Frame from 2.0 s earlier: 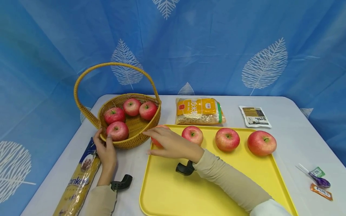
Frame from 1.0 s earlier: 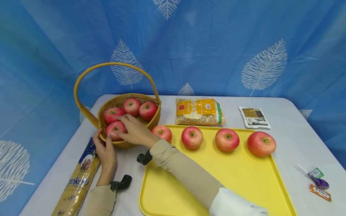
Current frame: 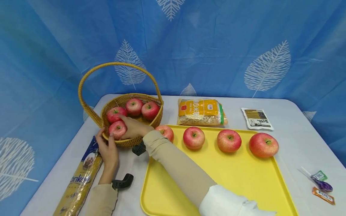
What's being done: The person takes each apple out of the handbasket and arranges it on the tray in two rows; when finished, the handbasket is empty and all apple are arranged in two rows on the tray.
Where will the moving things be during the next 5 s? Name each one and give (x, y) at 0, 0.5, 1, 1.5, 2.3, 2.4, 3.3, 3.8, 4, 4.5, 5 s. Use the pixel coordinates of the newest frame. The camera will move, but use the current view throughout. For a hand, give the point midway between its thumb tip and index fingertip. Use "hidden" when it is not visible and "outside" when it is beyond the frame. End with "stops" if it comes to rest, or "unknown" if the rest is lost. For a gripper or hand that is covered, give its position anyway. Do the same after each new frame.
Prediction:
red apple: (118, 130) (119, 130) (119, 130) (119, 130) (121, 130) (122, 130) (126, 127) (133, 125) (135, 127) (150, 147) (156, 173)
right hand: (118, 127) (120, 125) (119, 126) (117, 126) (117, 130) (117, 130) (121, 126) (129, 122) (131, 125) (146, 150) (154, 178)

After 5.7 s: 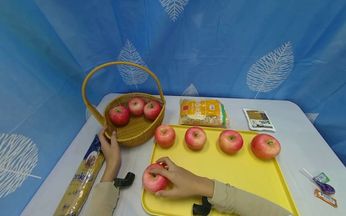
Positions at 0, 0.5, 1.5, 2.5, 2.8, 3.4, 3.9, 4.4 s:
right hand: (153, 184) (154, 182) (156, 137) (148, 103) (146, 102) (144, 104) (148, 107) (146, 107)

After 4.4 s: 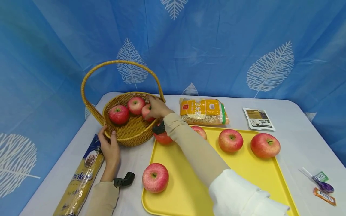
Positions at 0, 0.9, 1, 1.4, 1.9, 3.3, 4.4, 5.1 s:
red apple: (148, 112) (147, 110) (147, 111) (146, 112) (144, 116) (197, 160) (200, 183) (197, 183)
right hand: (146, 106) (142, 106) (142, 106) (141, 108) (139, 114) (191, 166) (193, 185) (194, 175)

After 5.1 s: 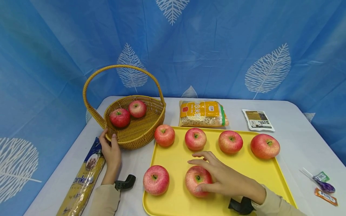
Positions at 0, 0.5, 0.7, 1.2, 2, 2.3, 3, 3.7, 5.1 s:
right hand: (194, 176) (191, 145) (185, 134) (163, 117) (140, 101) (134, 100) (136, 103) (136, 102) (138, 105)

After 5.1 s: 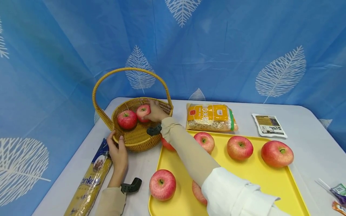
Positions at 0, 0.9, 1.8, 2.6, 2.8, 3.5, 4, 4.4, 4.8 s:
red apple: (144, 113) (144, 118) (148, 123) (195, 135) (220, 150) (264, 197) (263, 202) (264, 203) (261, 203)
right hand: (145, 107) (139, 114) (143, 117) (190, 130) (216, 143) (253, 189) (249, 195) stops

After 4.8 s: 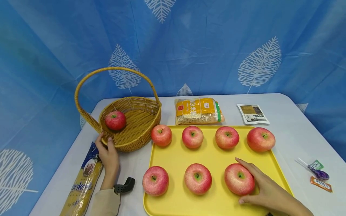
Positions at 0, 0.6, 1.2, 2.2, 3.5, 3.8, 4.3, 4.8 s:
right hand: (239, 180) (243, 162) (194, 137) (137, 120) (114, 108) (117, 108) (115, 117) (113, 121)

